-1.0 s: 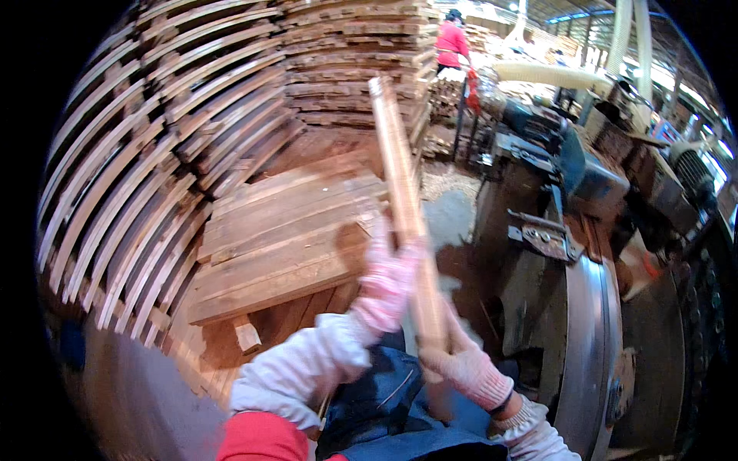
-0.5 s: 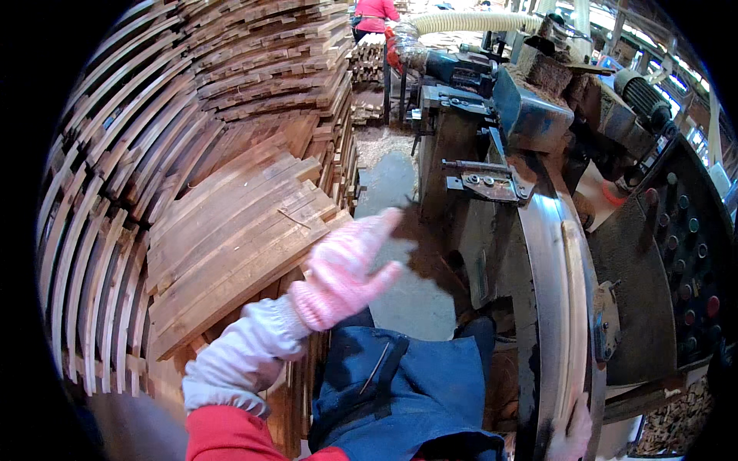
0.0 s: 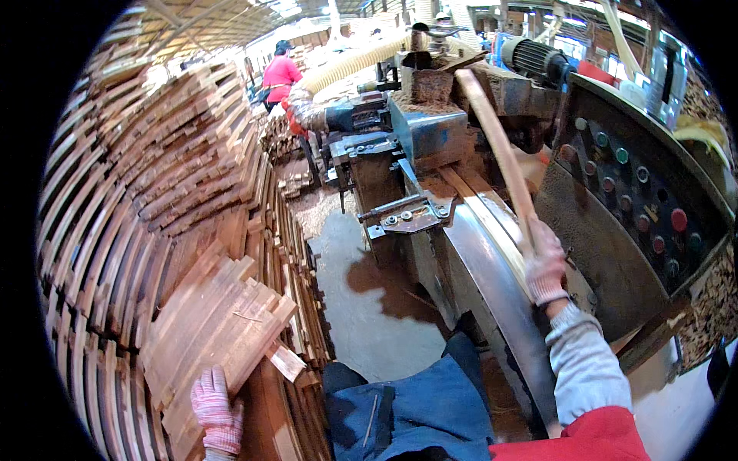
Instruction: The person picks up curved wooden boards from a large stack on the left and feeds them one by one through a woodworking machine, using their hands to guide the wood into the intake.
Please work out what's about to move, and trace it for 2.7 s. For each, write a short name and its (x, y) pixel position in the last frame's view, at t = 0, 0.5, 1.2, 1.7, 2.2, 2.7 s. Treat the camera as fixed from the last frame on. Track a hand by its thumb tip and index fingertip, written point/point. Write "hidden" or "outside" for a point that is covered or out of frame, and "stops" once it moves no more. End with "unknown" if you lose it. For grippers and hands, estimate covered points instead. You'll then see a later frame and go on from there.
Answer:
curved wooden board: (510, 167) (531, 316) (483, 214) (449, 194) hidden hidden
curved wooden board: (240, 366) (240, 366) (241, 336) (461, 270) (520, 232) (464, 210)
left hand: (236, 409)/(212, 370) (215, 395)/(203, 369) (218, 356)/(215, 322) (450, 278)/(471, 256) (237, 353)/(219, 318) (221, 400)/(195, 362)
right hand: (523, 248)/(531, 219) (556, 412)/(559, 385) (499, 260)/(490, 250) (511, 381)/(526, 331) (539, 326)/(553, 289) (501, 286)/(509, 251)

